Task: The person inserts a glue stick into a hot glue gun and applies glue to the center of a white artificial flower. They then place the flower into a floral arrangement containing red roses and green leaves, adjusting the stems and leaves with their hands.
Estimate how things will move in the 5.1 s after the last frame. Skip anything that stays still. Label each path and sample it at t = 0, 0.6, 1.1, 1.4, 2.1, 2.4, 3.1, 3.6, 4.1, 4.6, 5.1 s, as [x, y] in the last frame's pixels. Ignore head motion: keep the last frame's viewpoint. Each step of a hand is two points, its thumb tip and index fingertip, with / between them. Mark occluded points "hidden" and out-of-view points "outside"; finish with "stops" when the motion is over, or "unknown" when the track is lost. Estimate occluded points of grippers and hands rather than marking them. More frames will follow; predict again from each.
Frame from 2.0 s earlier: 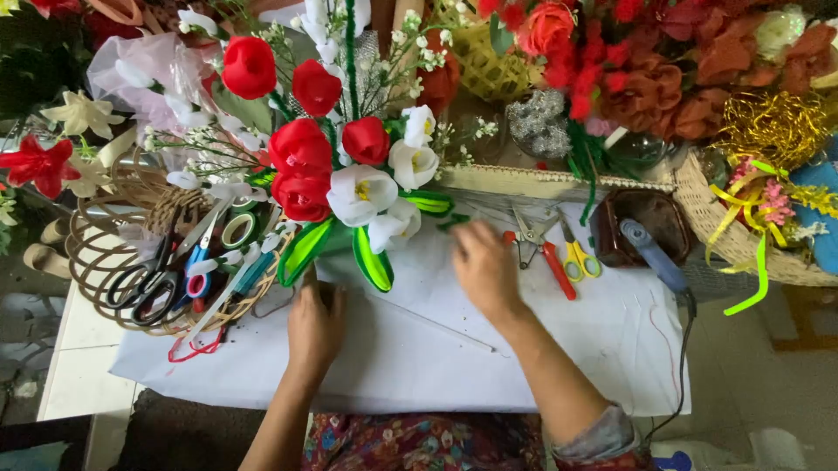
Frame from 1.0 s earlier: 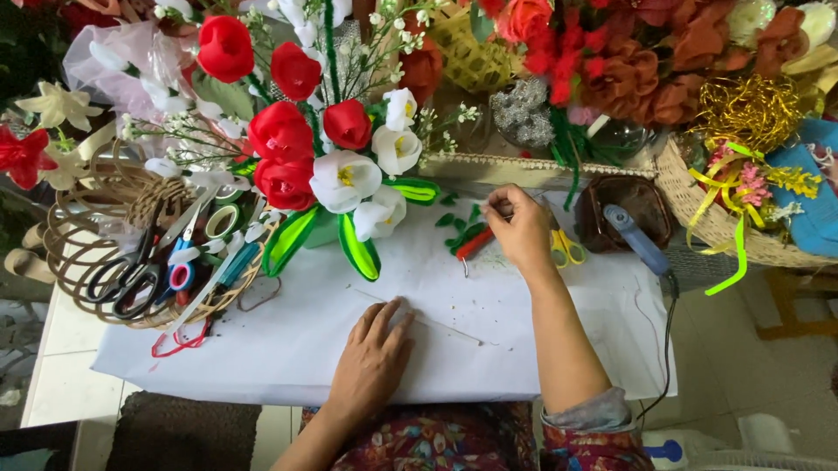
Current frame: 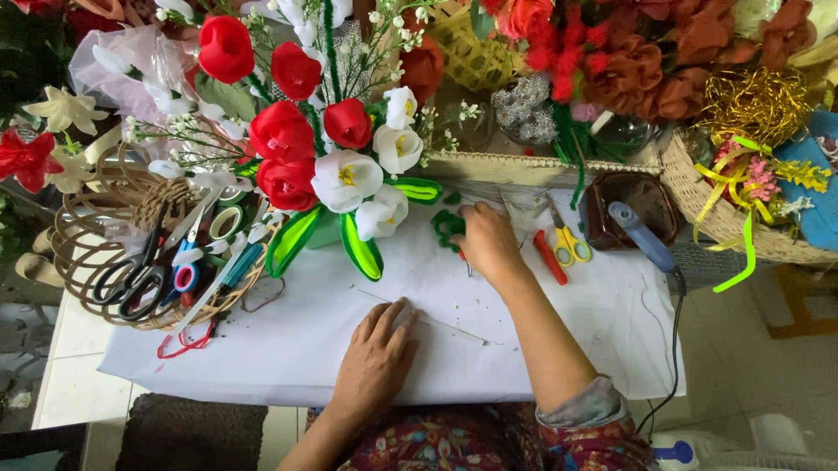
translucent glue stick: [427, 318] [427, 318] [423, 328] [430, 327] [440, 262] [420, 274] [401, 257] stops
bunch of green pipe cleaner pieces: [448, 228] [432, 230] [432, 229] [432, 229] [432, 229] [432, 229] [432, 229] [432, 229] [425, 238] [438, 234] [444, 232]
left hand: [413, 341]/[415, 313] [398, 343]/[414, 309] [386, 343]/[396, 322] [402, 329]/[402, 307] [343, 289]/[319, 256] [340, 284]/[314, 251] [335, 276]/[310, 247] [360, 315]/[343, 281] [375, 325]/[377, 302] [375, 327]/[379, 303] [380, 329]/[382, 306]
right hand: [451, 240]/[464, 219] [455, 223]/[446, 196] [441, 354]/[437, 323] [461, 344]/[451, 337] [458, 310]/[456, 279] [425, 295]/[417, 253] [401, 277]/[399, 242] [419, 262]/[419, 248] [412, 251]/[422, 219] [435, 257]/[440, 224] [535, 237]/[535, 232]

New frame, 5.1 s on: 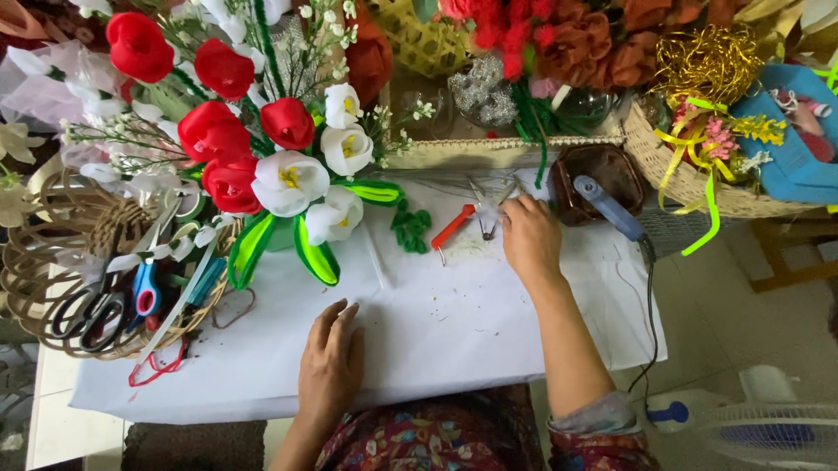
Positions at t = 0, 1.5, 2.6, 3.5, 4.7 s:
left hand: [355, 331]/[355, 308] [249, 358]/[255, 319] [298, 372]/[297, 341] [446, 257]/[440, 233] [427, 282]/[424, 260]
right hand: [505, 220]/[503, 216] [523, 264]/[533, 245] [429, 353]/[394, 291] [484, 248]/[493, 228] [576, 232]/[616, 193]

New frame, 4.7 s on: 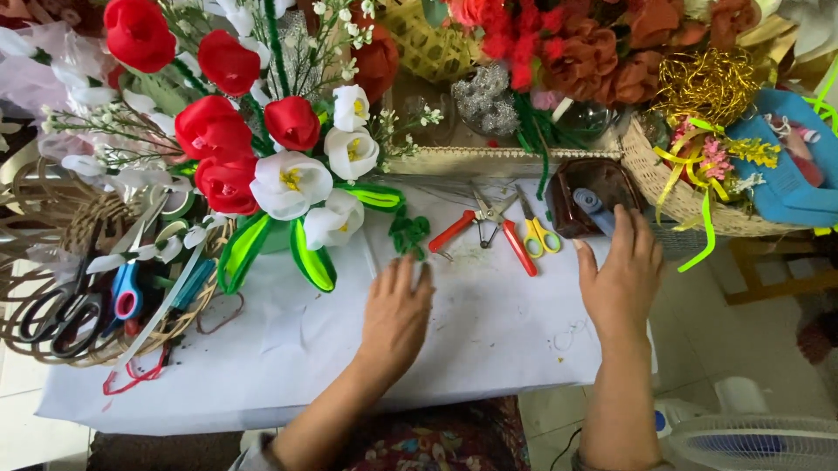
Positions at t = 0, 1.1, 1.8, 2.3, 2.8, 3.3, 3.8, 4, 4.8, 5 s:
translucent glue stick: [369, 258] [396, 347] [415, 297] [388, 290] [467, 297] [497, 318] [527, 338] [425, 307] [432, 382] [446, 383]
blue-gray hot glue gun: [593, 208] [593, 208] [593, 208] [593, 208] [595, 206] [591, 209] [592, 206] [607, 205] [538, 250] [538, 250]
left hand: [429, 292]/[427, 269] [379, 406]/[390, 387] [409, 368]/[411, 355] [430, 336]/[433, 329] [545, 385]/[557, 387] unknown
right hand: [579, 247]/[621, 210] [597, 227]/[612, 202] [447, 264]/[454, 245] [603, 234]/[633, 211] [587, 227]/[616, 215] [585, 224]/[613, 209] [593, 226]/[613, 226] [599, 225]/[618, 231] [527, 288]/[544, 252] [525, 289]/[544, 251]

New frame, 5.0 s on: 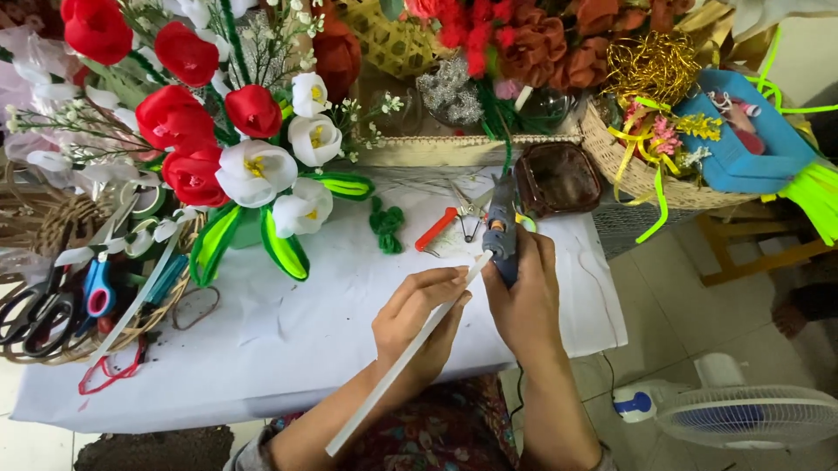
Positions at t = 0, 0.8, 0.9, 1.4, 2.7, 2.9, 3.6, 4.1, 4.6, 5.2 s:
translucent glue stick: [412, 349] [437, 365] [426, 357] [456, 360] [454, 301] [454, 264] [525, 259] [596, 295] [530, 304] [507, 282]
blue-gray hot glue gun: [501, 226] [506, 228] [507, 227] [502, 232] [523, 227] [507, 218] [491, 202] [469, 201] stops
left hand: [464, 293]/[461, 288] [469, 299]/[464, 282] [464, 295]/[460, 282] [473, 305]/[470, 298] [499, 257]/[502, 241] [495, 248]/[499, 250] [489, 246]/[483, 238] [466, 225]/[480, 226] [463, 222]/[474, 229] [466, 225]/[478, 215]
right hand: [492, 265]/[509, 229] [492, 271]/[519, 229] [493, 271]/[522, 229] [485, 267]/[510, 236] [519, 262]/[523, 232] [511, 255]/[520, 231] [508, 252]/[493, 245] [566, 260]/[555, 246] [501, 261]/[493, 242] [520, 285]/[495, 246]

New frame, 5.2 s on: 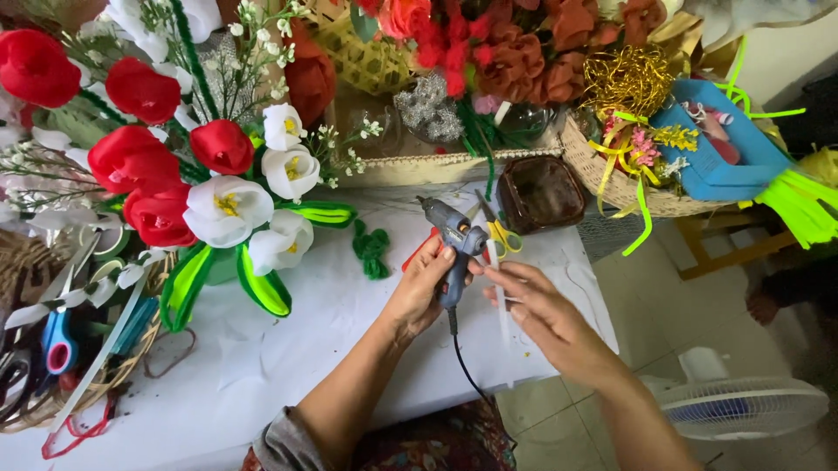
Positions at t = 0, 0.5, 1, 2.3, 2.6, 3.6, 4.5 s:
translucent glue stick: [501, 307] [519, 267] [576, 290] [505, 257] [510, 260] [496, 250] [487, 233]
blue-gray hot glue gun: [454, 232] [451, 231] [457, 234] [463, 238] [465, 236] [449, 232] [437, 226]
left hand: [455, 247]/[466, 235] [447, 249]/[460, 247] [450, 241]/[469, 272] [479, 252]/[471, 297] [474, 255]/[475, 287] [468, 249]/[460, 292] [455, 243]/[460, 277]
right hand: [515, 310]/[487, 271] [525, 272]/[521, 255] [516, 261]/[508, 252] [508, 254]/[506, 268] [510, 267]/[507, 259] [498, 247]/[496, 255] [491, 246]/[491, 240]

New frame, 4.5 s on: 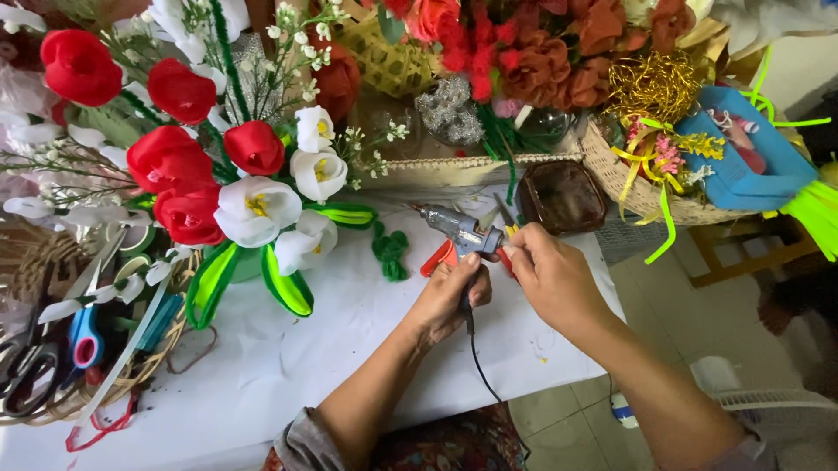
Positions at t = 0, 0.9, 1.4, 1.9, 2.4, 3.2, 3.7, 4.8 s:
translucent glue stick: [509, 239] [508, 246] [510, 250] [570, 288] [578, 241] [585, 320] [573, 323] [584, 326]
left hand: [479, 249]/[484, 283] [471, 249]/[494, 253] [485, 250]/[478, 291] [471, 248]/[495, 263] [463, 249]/[490, 253] [462, 249]/[493, 258] [462, 251]/[490, 269] [484, 253]/[486, 302]
right hand: [514, 252]/[514, 246] [514, 255]/[515, 242] [516, 251]/[512, 266] [548, 243]/[540, 237] [635, 222]/[630, 217] [522, 274]/[522, 263] [513, 264]/[515, 259] [511, 258]/[515, 260]

